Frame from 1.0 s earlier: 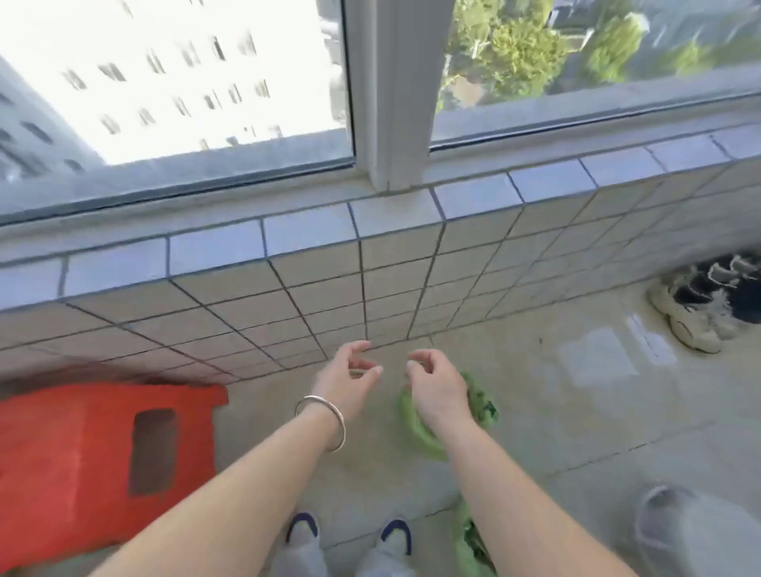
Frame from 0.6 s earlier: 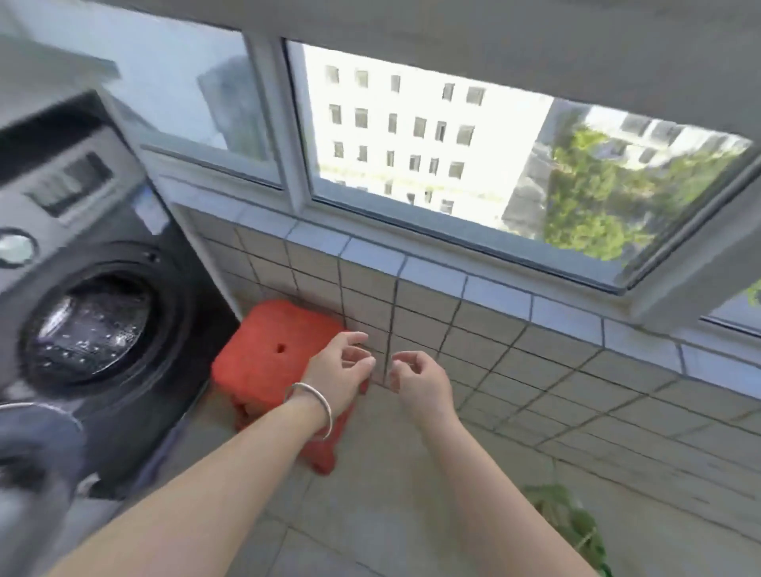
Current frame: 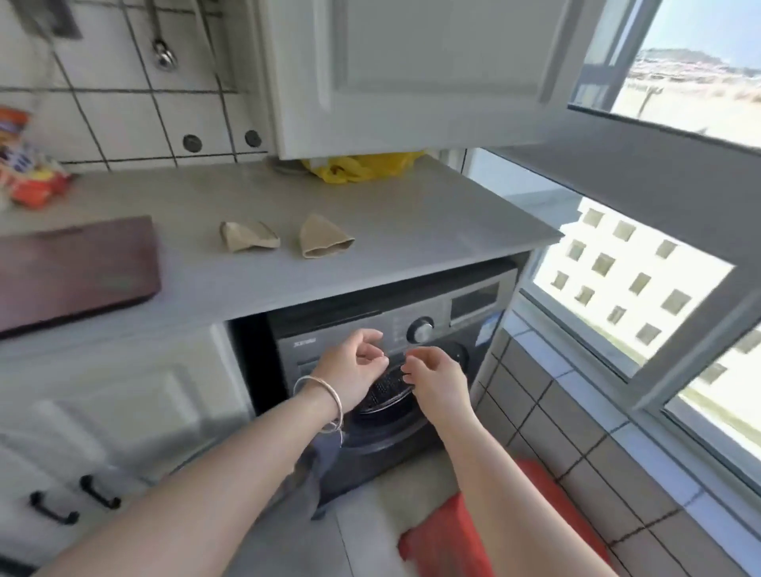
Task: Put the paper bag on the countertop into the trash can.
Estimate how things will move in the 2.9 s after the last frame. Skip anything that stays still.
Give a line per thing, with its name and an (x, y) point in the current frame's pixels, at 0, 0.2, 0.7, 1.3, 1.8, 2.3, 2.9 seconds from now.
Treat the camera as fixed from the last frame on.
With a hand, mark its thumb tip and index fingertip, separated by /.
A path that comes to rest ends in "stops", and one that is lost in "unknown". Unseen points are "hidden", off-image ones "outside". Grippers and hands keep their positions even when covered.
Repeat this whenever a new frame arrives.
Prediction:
small brown paper bag: (249, 236) (249, 236) (249, 226) (271, 234) (509, 331) outside hidden
small brown paper bag: (322, 237) (322, 237) (310, 230) (322, 235) (574, 362) outside hidden
left hand: (387, 356)/(385, 336) (319, 287)/(316, 270) (263, 236)/(253, 210) (275, 251)/(271, 218) (502, 356)/(519, 300) outside unknown
right hand: (411, 358)/(400, 351) (359, 287)/(351, 282) (303, 238)/(319, 214) (301, 251)/(346, 212) (532, 362)/(618, 371) unknown

